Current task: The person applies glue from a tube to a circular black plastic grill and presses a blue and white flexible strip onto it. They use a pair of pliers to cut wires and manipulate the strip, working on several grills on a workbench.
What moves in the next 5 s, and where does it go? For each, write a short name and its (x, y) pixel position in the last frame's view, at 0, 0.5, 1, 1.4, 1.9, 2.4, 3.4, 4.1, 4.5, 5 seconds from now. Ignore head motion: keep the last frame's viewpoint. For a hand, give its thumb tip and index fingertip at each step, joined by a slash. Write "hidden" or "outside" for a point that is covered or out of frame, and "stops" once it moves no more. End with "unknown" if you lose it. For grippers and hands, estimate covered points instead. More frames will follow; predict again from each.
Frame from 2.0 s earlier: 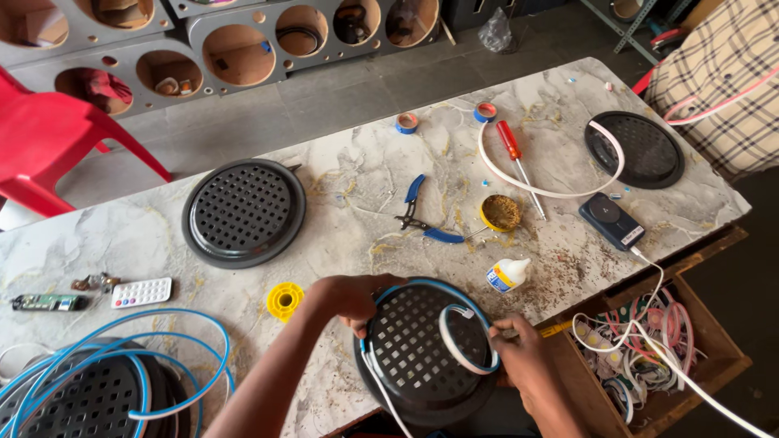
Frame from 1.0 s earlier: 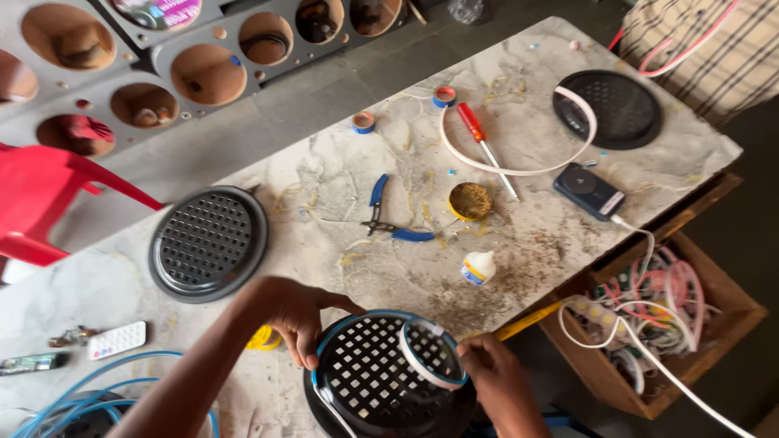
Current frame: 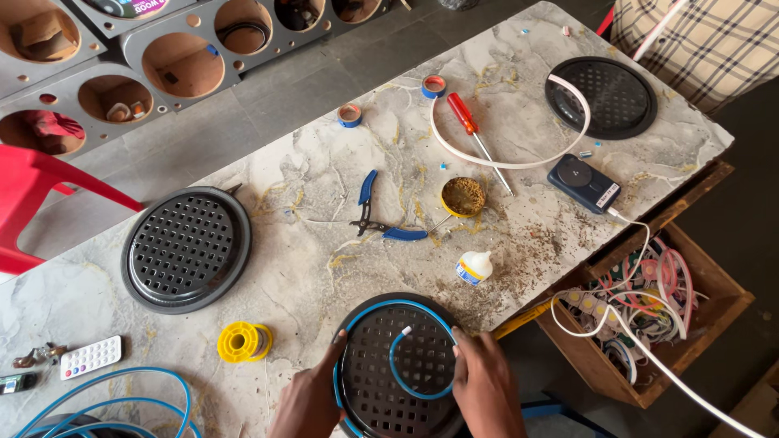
round black perforated grill: (397, 370) (394, 367) (394, 372) (382, 386) (389, 376) (389, 377) (388, 381) stops
blue and white flexible strip: (426, 310) (428, 310) (445, 323) (436, 351) (452, 354) (451, 355) (453, 371) (452, 379) (451, 369) (450, 368)
small white glue bottle with yellow and blue label: (475, 268) (475, 268) (475, 268) (475, 268) (475, 268) (470, 286) (450, 352) outside (479, 332) (464, 277)
left hand: (336, 407)/(342, 330) (347, 334)/(385, 302) (360, 324)/(403, 301) (338, 347)/(406, 326) (334, 334)/(412, 308) (336, 333)/(411, 307) (336, 336)/(409, 308) (332, 331)/(407, 308) (334, 336)/(410, 309) (357, 341)/(406, 312)
right hand: (460, 355)/(458, 326) (466, 390)/(449, 328) (459, 386)/(457, 330) (444, 405)/(447, 361) (463, 317)/(493, 303) (471, 307)/(484, 298) (463, 403)/(461, 353) outside (474, 365)/(482, 348) (474, 339)/(484, 335)

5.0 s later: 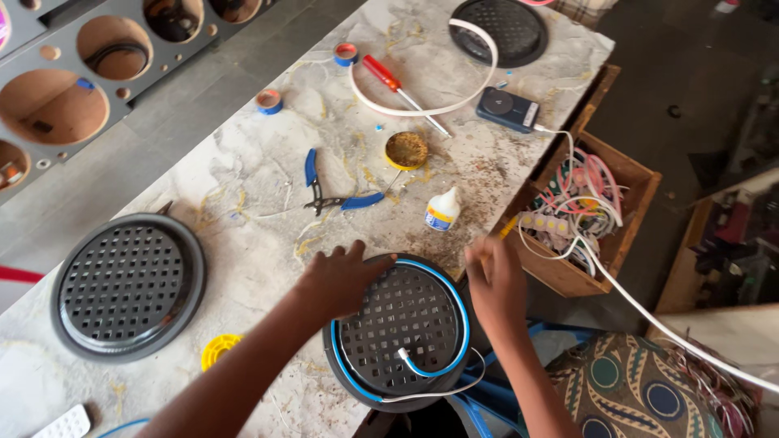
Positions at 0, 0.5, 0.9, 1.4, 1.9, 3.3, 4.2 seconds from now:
round black perforated grill: (398, 331) (388, 331) (389, 331) (389, 326) (382, 321) (385, 329) (367, 310)
blue and white flexible strip: (453, 292) (449, 299) (451, 305) (454, 308) (447, 300) (447, 303) (402, 292)
left hand: (358, 301)/(395, 257) (405, 291)/(432, 265) (410, 290)/(435, 268) (431, 345)/(430, 267) (417, 343)/(425, 260) (417, 346)/(424, 272) (336, 233)/(324, 237)
right hand: (466, 257)/(474, 250) (451, 345)/(457, 318) (452, 354)/(457, 323) (449, 348)/(462, 334) (455, 346)/(453, 337) (460, 324)/(457, 312) (432, 327)/(425, 316)

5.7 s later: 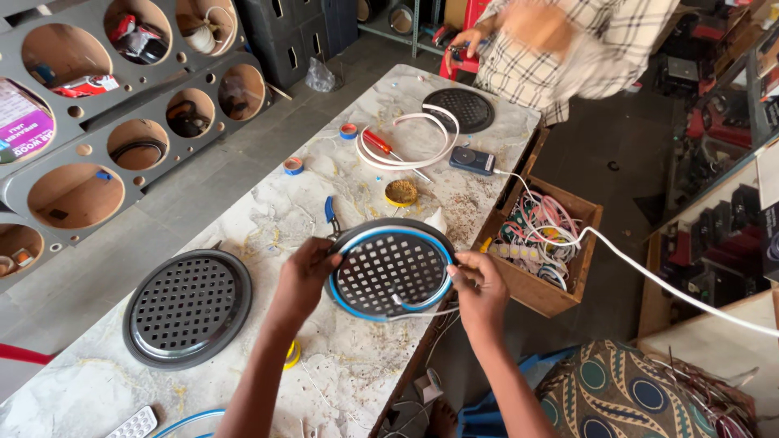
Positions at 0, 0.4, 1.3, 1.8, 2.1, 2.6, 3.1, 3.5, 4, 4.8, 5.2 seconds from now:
round black perforated grill: (389, 270) (390, 266) (393, 310) (391, 307) (395, 307) (395, 306) (386, 308) (391, 306) (394, 304) (396, 300) (402, 296)
blue and white flexible strip: (432, 241) (434, 244) (428, 268) (417, 262) (424, 266) (425, 265) (412, 263) (414, 258) (424, 263) (409, 251) (412, 245)
left hand: (338, 255)/(335, 247) (338, 259)/(336, 253) (340, 304)/(333, 307) (356, 290)/(349, 286) (377, 274)/(377, 250) (374, 271)/(383, 250) (409, 298)/(404, 253) (415, 297)/(386, 239) (416, 273)/(357, 248) (433, 259)/(360, 255) (436, 257)/(360, 254)
right hand: (449, 269)/(458, 253) (450, 268)/(459, 255) (438, 271)/(437, 261) (430, 274)/(431, 259) (434, 279)/(431, 266) (445, 288)/(435, 272) (430, 281)/(425, 267) (435, 279)/(421, 262) (448, 286)/(432, 266) (442, 239)/(452, 216) (443, 245)/(440, 229)

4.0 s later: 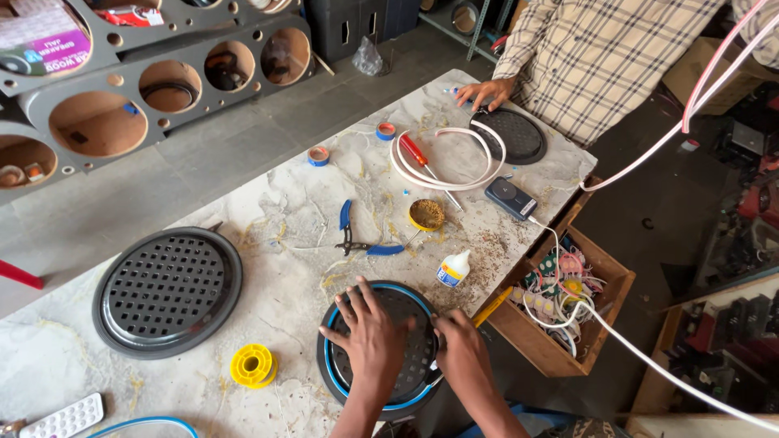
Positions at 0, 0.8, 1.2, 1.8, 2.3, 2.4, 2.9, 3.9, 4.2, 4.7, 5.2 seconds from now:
blue and white flexible strip: (426, 310) (413, 293) (418, 288) (418, 299) (409, 292) (408, 294) (410, 294) (405, 294) (400, 282) (385, 288) (335, 318)
small white glue bottle with yellow and blue label: (454, 269) (454, 269) (451, 277) (424, 289) (442, 297) (448, 300) (461, 275) (465, 267) stops
left hand: (414, 319)/(358, 276) (437, 310)/(359, 283) (441, 308)/(359, 283) (435, 310)/(358, 291) (441, 313)/(361, 289) (443, 314)/(362, 289) (445, 325)/(359, 290) (342, 343)/(300, 363) (323, 319)/(323, 335) (302, 365)/(321, 368) (331, 433)/outside
right hand: (446, 342)/(434, 316) (452, 288)/(469, 264) (451, 294)/(452, 274) (437, 300)/(422, 279) (449, 309)/(433, 284) (452, 310)/(439, 284) (461, 290)/(462, 270) (433, 326)/(425, 302) (428, 320)/(418, 300) (434, 320)/(415, 299) (401, 293)/(380, 291)

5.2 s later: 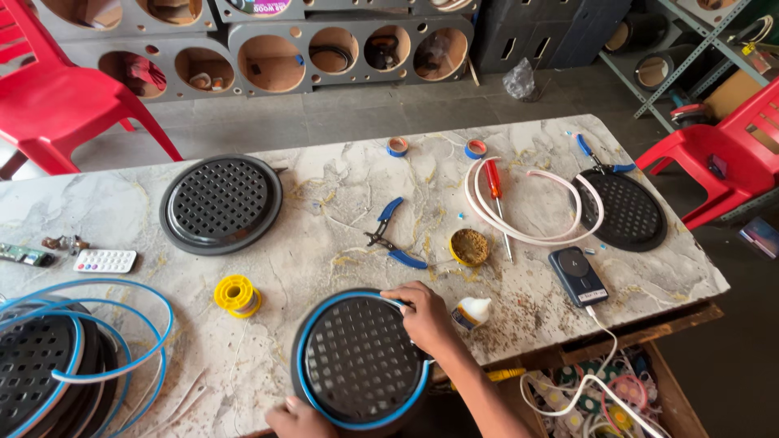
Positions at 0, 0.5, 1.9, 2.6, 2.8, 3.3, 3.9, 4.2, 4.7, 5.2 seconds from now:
round black perforated grill: (362, 359) (374, 365) (377, 348) (383, 349) (382, 346) (376, 349) (379, 349) (375, 345) (381, 344) (385, 347)
blue and white flexible strip: (341, 298) (343, 312) (326, 373) (389, 410) (388, 406) (377, 410) (381, 412) (376, 405) (381, 406) (386, 409)
left hand: (291, 393)/(291, 401) (339, 376)/(314, 366) (358, 299)/(334, 298) (374, 333)/(361, 287) (378, 343)/(374, 281) (373, 330)/(378, 281) (375, 317)/(399, 284) (371, 317)/(396, 282) (374, 309)/(402, 279) (380, 343)/(399, 281)
right hand: (404, 308)/(385, 295) (412, 314)/(392, 304) (406, 300)/(393, 282) (411, 303)/(395, 284) (413, 304)/(397, 278) (418, 298)/(414, 284) (425, 308)/(411, 292) (416, 303)/(407, 286) (480, 339)/(515, 334) (460, 319)/(471, 310)

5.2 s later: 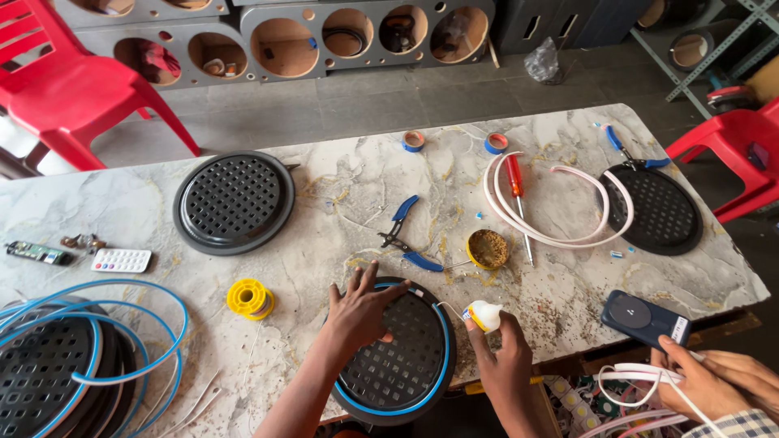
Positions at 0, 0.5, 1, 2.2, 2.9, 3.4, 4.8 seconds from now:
blue and white flexible strip: (392, 414) (390, 413) (392, 414) (347, 311) (346, 313) (349, 312) (339, 319)
small white glue bottle with yellow and blue label: (482, 316) (491, 318) (481, 319) (409, 303) (403, 296) (438, 312) (486, 331)
left hand: (387, 345)/(408, 281) (384, 344)/(404, 278) (385, 288)/(404, 283) (405, 279)/(404, 289) (400, 280)/(406, 287) (402, 282)/(409, 287) (393, 284)/(410, 287)
right hand: (471, 324)/(482, 314) (478, 327)/(492, 315) (470, 328)/(481, 316) (427, 319)/(429, 301) (428, 316)/(421, 293) (460, 344)/(454, 310) (476, 344)/(496, 342)

